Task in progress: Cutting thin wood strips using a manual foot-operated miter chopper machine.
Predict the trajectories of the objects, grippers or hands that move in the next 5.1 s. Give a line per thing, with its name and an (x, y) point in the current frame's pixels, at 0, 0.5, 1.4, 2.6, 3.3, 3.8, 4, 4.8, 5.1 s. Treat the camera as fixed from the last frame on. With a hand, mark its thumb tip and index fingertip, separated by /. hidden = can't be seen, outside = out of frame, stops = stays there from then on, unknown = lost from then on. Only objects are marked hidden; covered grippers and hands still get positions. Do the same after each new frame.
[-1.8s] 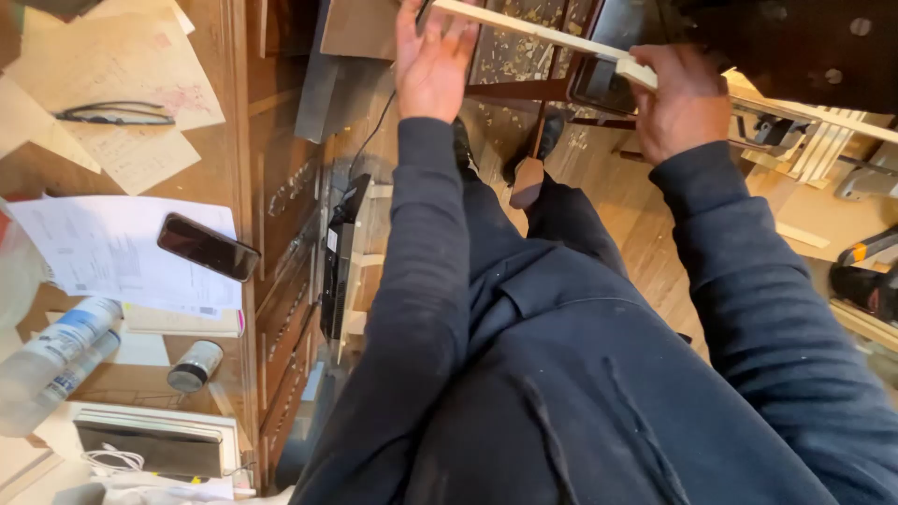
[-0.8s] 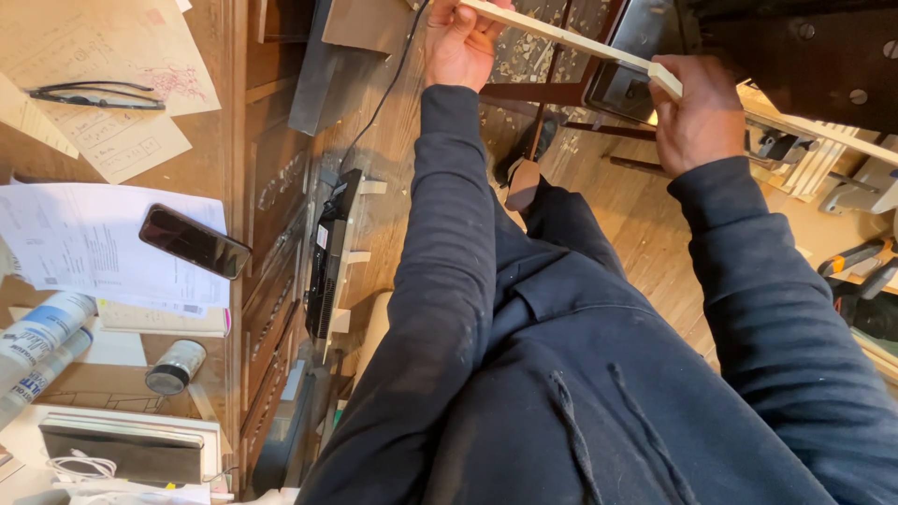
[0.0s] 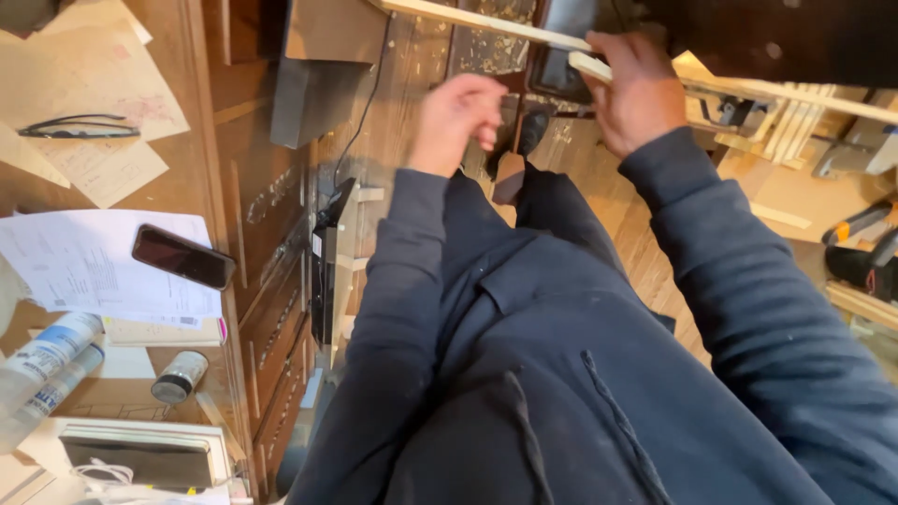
short mitered wood strips: (484, 21) (504, 1) outside outside outside outside outside outside outside
long thin wood strip: (779, 91) (828, 86) (854, 36) (890, 30) (890, 29) outside outside (725, 56) (726, 73)
small wooden stick: (592, 66) (572, 40) (591, 25) (608, 141) (636, 138) (619, 59) (585, 22) (582, 39) (575, 49)
left hand: (494, 100)/(500, 91) (546, 32)/(552, 15) outside outside outside outside outside outside outside
right hand: (596, 77)/(597, 45) (597, 69)/(615, 17) (590, 39)/outside (600, 132)/(595, 122) (627, 130)/(620, 125) (609, 51)/outside (579, 39)/outside (573, 43)/(582, 17) (563, 53)/(570, 20)

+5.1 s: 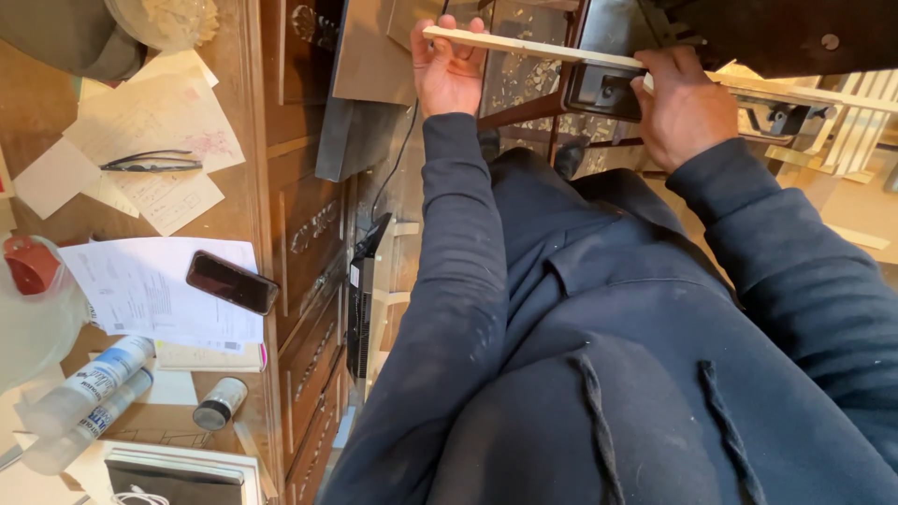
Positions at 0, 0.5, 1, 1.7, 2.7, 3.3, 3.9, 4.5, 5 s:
short mitered wood strips: (536, 48) (532, 48) (537, 43) (541, 18) (559, 30) stops
long thin wood strip: (800, 91) (800, 89) (802, 80) outside (891, 81) (893, 80) (883, 82) (885, 83) outside
small wooden stick: (647, 83) (643, 82) (646, 81) (642, 55) (848, 103) (857, 100) (852, 101) (833, 131) hidden
left hand: (438, 47)/(426, 25) (434, 48)/(422, 28) (418, 45)/(405, 12) (612, 31)/(614, 25) (621, 42)/(621, 27) stops
right hand: (636, 88)/(641, 59) (632, 88)/(636, 58) (638, 83)/(643, 50) (641, 65)/(652, 17) (810, 93)/(819, 96) (848, 75)/(827, 89) (845, 75)/(824, 92) (847, 110)/(833, 117) (836, 51)/(834, 26)

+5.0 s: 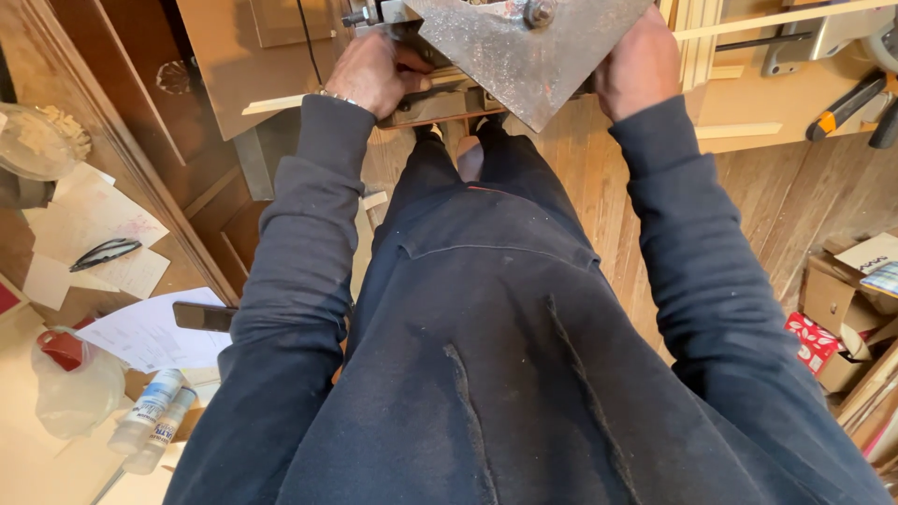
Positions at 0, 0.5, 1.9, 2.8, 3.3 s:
long thin wood strip: (695, 34) (693, 37) (685, 36) (683, 36) (670, 36)
right hand: (609, 44)/(595, 25) (579, 60)/(580, 41) (579, 62)/(569, 53) (579, 60)/(569, 48) (556, 70)/(555, 47)

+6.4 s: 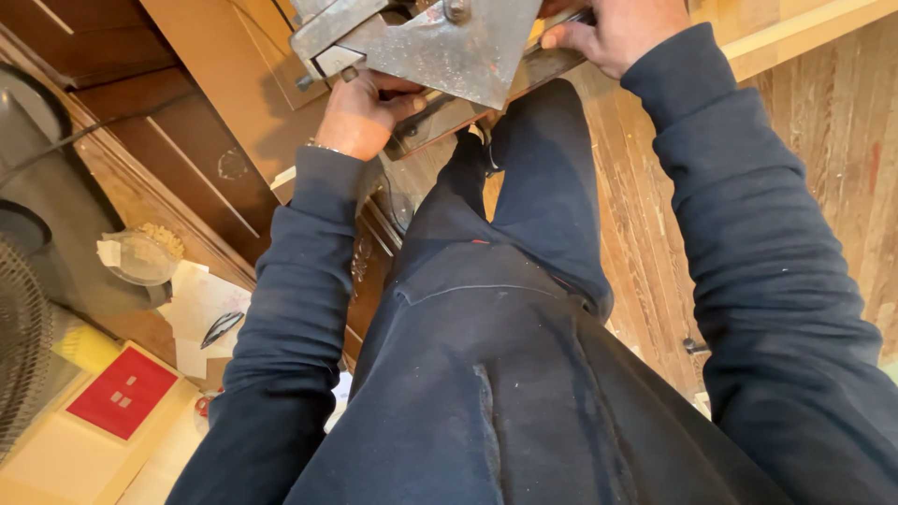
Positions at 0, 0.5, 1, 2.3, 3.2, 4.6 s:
short mitered wood strips: (362, 135) (366, 115) (367, 125) (352, 128) stops
left hand: (418, 102)/(415, 86) (421, 92)/(417, 78) (426, 97)/(420, 81) (405, 112)/(395, 79) (405, 107)/(398, 89) (406, 102)/(394, 91)
right hand: (548, 39)/(562, 6) (560, 35)/(565, 10) (557, 41)/(570, 16) (580, 27)/(586, 12) (584, 31)/(584, 15) (585, 24)/(591, 12)

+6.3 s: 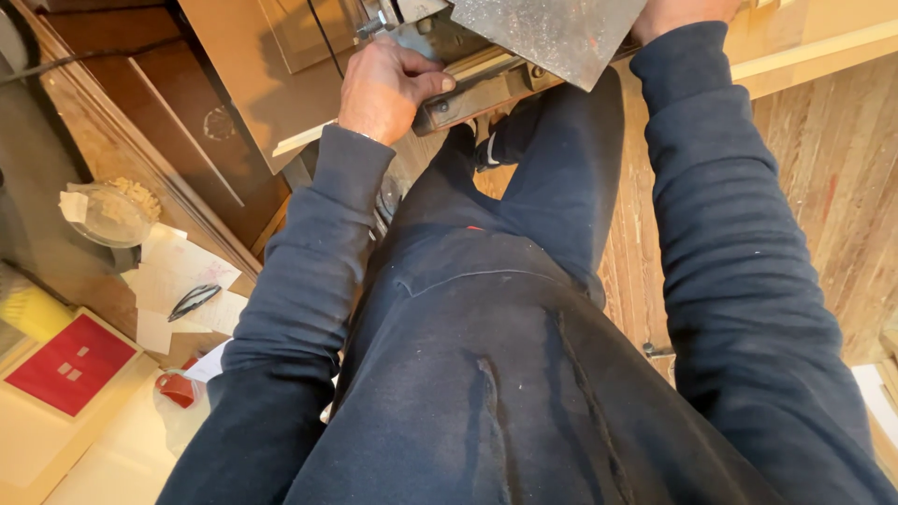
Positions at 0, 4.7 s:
short mitered wood strips: (386, 101) (364, 128)
left hand: (449, 80)/(435, 65) (407, 110)/(406, 105)

